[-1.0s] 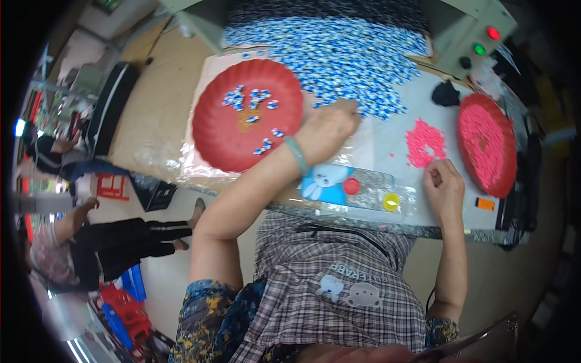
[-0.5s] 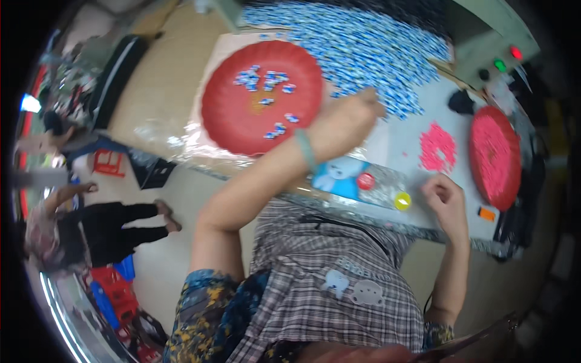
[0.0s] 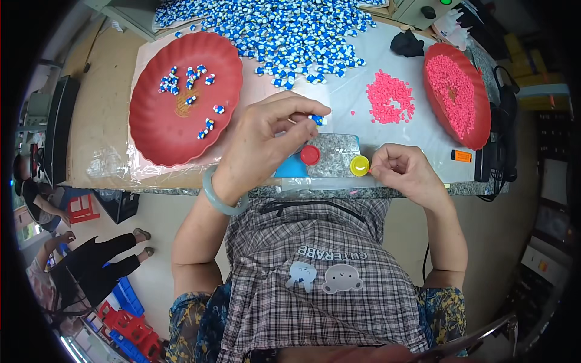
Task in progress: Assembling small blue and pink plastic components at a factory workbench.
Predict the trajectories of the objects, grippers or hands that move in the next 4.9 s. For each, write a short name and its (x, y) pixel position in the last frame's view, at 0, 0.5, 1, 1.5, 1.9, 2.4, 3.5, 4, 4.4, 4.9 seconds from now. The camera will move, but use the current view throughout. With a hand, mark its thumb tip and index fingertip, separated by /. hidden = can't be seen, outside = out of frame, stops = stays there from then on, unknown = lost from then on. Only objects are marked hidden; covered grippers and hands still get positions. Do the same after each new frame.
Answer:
small blue and white plastic component: (316, 119) (328, 141) (346, 153) (352, 157) (358, 159) (356, 163) (172, 100) stops
left hand: (312, 126)/(323, 112) (320, 147)/(329, 132) (338, 161)/(345, 147) (342, 163)/(349, 150) (349, 165)/(355, 151) (348, 165)/(355, 156) (257, 99)/(270, 81) (296, 93)/(299, 86) (301, 90)/(302, 82) (305, 103)/(306, 95)
right hand: (371, 171)/(374, 172) (374, 169)/(377, 171) (373, 168)/(378, 171) (377, 168)/(381, 169) (371, 168)/(375, 168) (365, 163)/(368, 165) (364, 117)/(359, 110) (369, 117)/(369, 112) (368, 111)/(368, 106) (366, 118)/(363, 110)

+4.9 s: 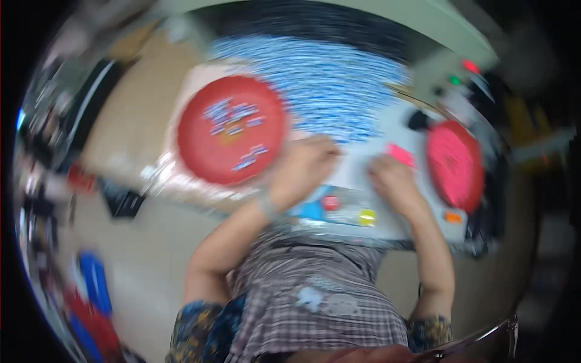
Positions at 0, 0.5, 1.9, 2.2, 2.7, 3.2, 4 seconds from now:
small blue and white plastic component: hidden hidden (362, 202) (361, 206) (369, 212) (364, 211) (354, 191)
left hand: (334, 160)/(335, 154) (340, 171)/(345, 167) (371, 210)/(371, 208) (372, 215)/(373, 210) (363, 217)/(374, 208) (359, 217)/(372, 209) (348, 200)/(361, 185)
right hand: (376, 180)/(375, 173) (375, 177)/(379, 176) (379, 210)/(382, 205) (378, 212)/(381, 207) (381, 212)/(386, 206) (384, 220)/(386, 214) (380, 223)/(381, 218)

